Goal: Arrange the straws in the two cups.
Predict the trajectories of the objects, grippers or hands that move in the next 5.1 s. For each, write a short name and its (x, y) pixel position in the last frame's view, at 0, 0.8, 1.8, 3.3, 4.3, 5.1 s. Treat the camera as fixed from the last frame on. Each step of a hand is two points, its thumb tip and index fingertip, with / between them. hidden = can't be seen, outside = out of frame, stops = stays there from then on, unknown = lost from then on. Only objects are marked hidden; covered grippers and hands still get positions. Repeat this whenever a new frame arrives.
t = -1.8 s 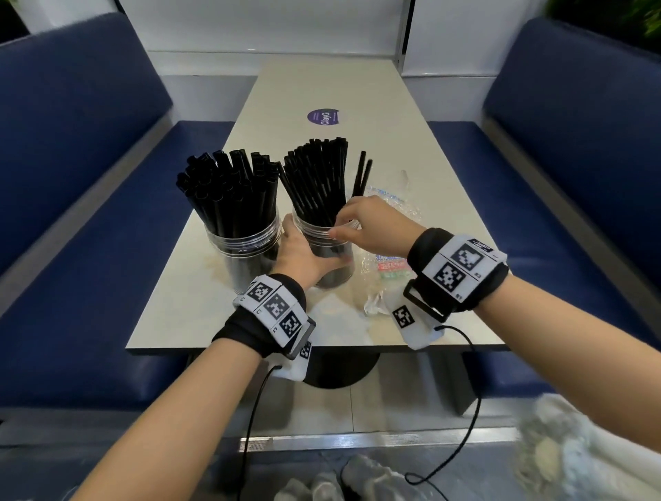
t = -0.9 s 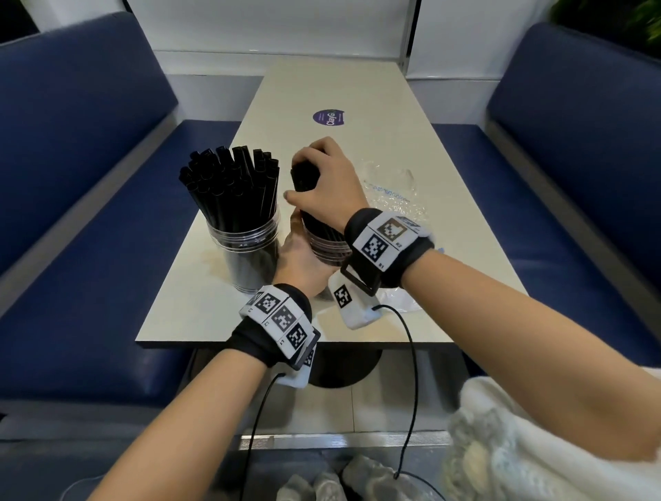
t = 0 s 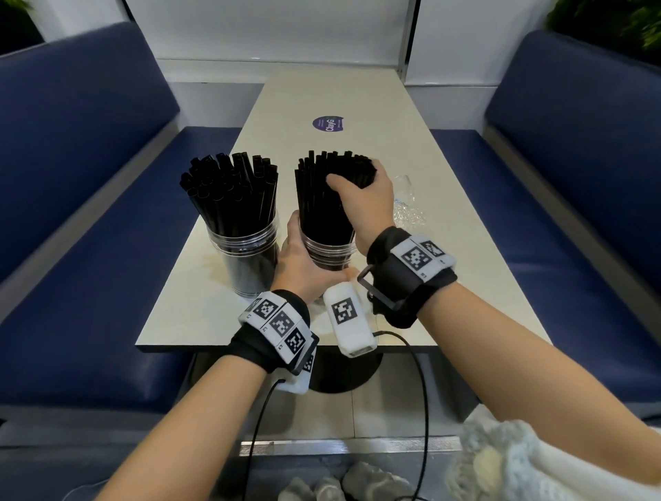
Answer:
bundle of thin black straws: (329, 201) (331, 208) (350, 212) (348, 210) (344, 205) (333, 199)
right hand: (328, 179)/(341, 169) (307, 169)/(311, 172) (352, 155)/(353, 174) (354, 155)/(354, 170) (338, 157)/(368, 125) (339, 188)/(383, 171)

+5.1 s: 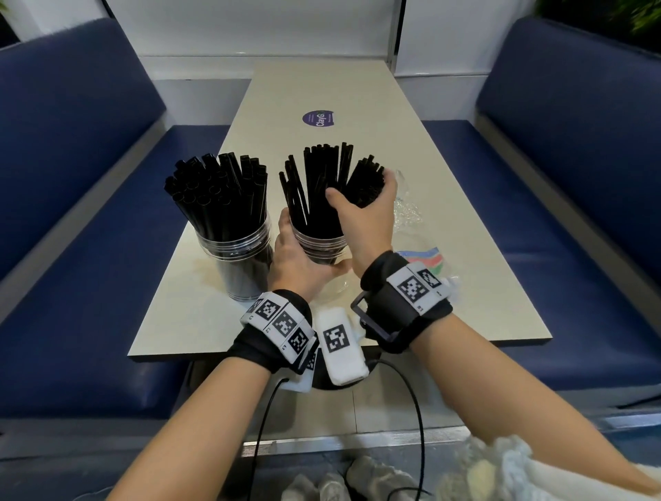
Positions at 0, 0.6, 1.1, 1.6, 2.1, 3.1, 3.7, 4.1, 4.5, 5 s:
bundle of thin black straws: (325, 198) (328, 206) (339, 207) (333, 210) (342, 208) (343, 205) (339, 197) (340, 196) (336, 198) (344, 204)
left hand: (348, 260)/(283, 207) (343, 255)/(287, 208) (350, 257)/(290, 206) (350, 258)/(288, 206) (351, 256)/(289, 206) (351, 254)/(291, 204) stops
right hand: (331, 187)/(376, 168) (280, 151)/(280, 151) (332, 153)/(324, 164) (307, 166)/(325, 178) (337, 152)/(337, 160) (321, 148)/(349, 125) (334, 187)/(357, 161) (329, 178)/(368, 163) (298, 174)/(309, 129) (345, 149)/(346, 152)

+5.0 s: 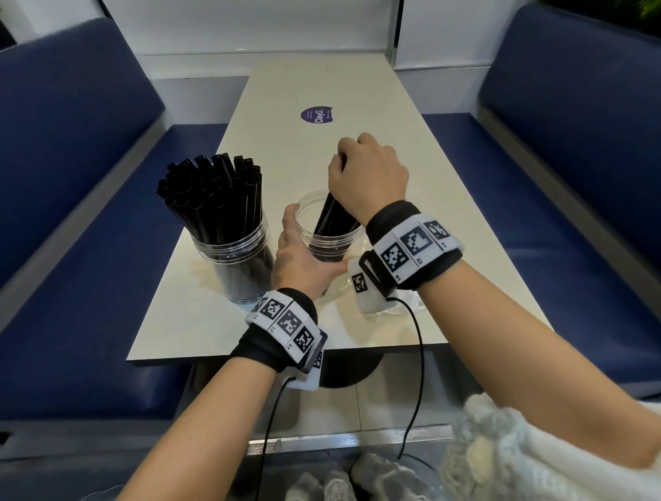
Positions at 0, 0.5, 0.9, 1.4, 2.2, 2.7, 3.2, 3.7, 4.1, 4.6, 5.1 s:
bundle of thin black straws: (341, 205) (340, 200) (338, 202) (322, 222) (267, 213) stops
bundle of thick black straws: (218, 206) (218, 206) (218, 206) (218, 206) (216, 208) (211, 210) (219, 211) (223, 212) (232, 207) (225, 211) (218, 208)
clear plastic cup for thin straws: (329, 247) (328, 239) (327, 239) (315, 243) stops
left hand: (352, 256)/(292, 203) (335, 255)/(287, 213) (347, 245)/(282, 225) (245, 267)/(204, 274) (260, 262)/(192, 211) (263, 261)/(195, 214) (246, 260)/(193, 213) (248, 257)/(200, 213) (242, 260)/(202, 210) (261, 256)/(195, 213) (257, 261)/(195, 212)
right hand: (340, 147)/(342, 150) (344, 141)/(343, 156) (333, 134)/(335, 161) (284, 155)/(286, 140) (189, 197)/(205, 160) (154, 190)/(201, 119) (181, 186)/(194, 154) (169, 185)/(187, 168) (205, 163)/(210, 161) (196, 134)/(207, 164) (187, 192)/(232, 128)

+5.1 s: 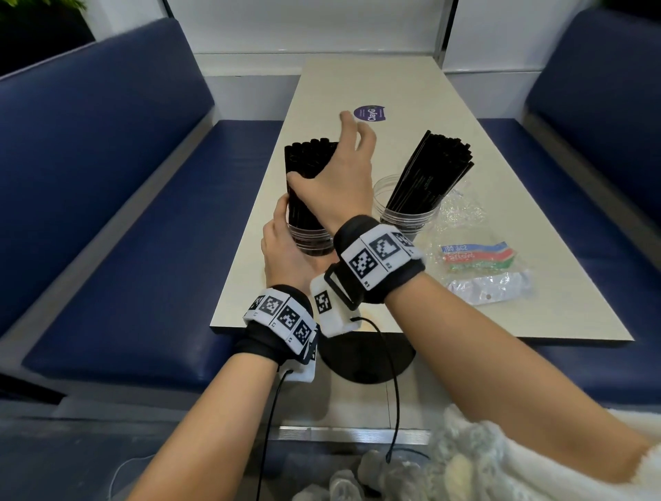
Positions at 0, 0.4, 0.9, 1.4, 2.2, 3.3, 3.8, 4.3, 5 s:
bundle of thick black straws: (312, 189) (306, 190) (304, 188) (312, 187) (307, 194) (307, 195) (313, 194) (331, 190) (332, 187)
clear plastic cup for thick straws: (315, 243) (313, 245) (311, 243) (315, 243) (313, 245) (314, 245) (316, 244) (329, 233) (332, 230)
left hand: (339, 242)/(285, 193) (337, 244)/(276, 194) (333, 247)/(273, 196) (336, 239)/(277, 192) (335, 242)/(275, 198) (317, 253)/(279, 198) (335, 243)/(280, 195) (352, 230)/(298, 183) (352, 230)/(300, 183)
right hand: (292, 170)/(336, 114) (286, 177)/(339, 141) (278, 202)/(327, 144) (310, 174)/(345, 154) (262, 191)/(270, 126) (293, 156)/(286, 157) (294, 156)/(290, 162) (311, 150)/(314, 151) (317, 148)/(322, 130)

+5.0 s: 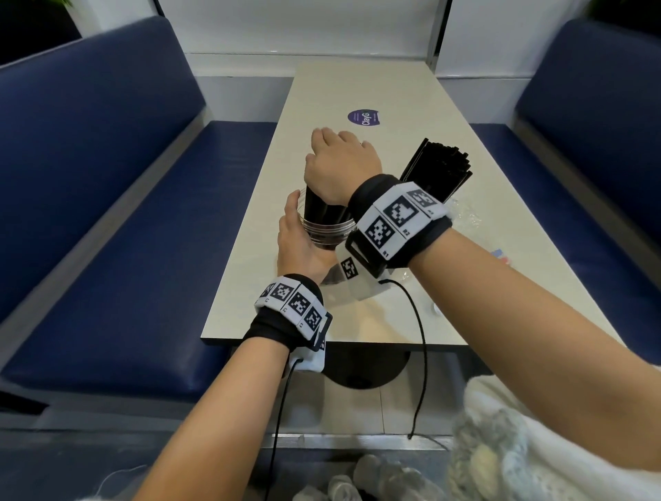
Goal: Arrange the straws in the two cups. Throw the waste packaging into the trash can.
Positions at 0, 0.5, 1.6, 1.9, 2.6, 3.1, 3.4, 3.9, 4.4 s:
clear plastic straw packaging: (473, 248) (473, 248) (473, 248) (473, 248) (473, 248) (473, 248) (473, 248) (475, 237) (612, 253)
left hand: (348, 238)/(295, 189) (351, 241)/(296, 191) (352, 243)/(288, 188) (348, 237)/(287, 186) (349, 238)/(301, 197) (418, 275)/(409, 271) (497, 267)/(463, 235) (472, 287)/(463, 276) (564, 286)/(563, 261)
right hand: (313, 154)/(318, 136) (316, 152)/(320, 160) (311, 152)/(308, 146) (309, 142)/(303, 132) (330, 133)/(325, 128) (517, 239)/(510, 228) (530, 229)/(539, 217) (485, 260)/(497, 262) (562, 265)/(561, 250)

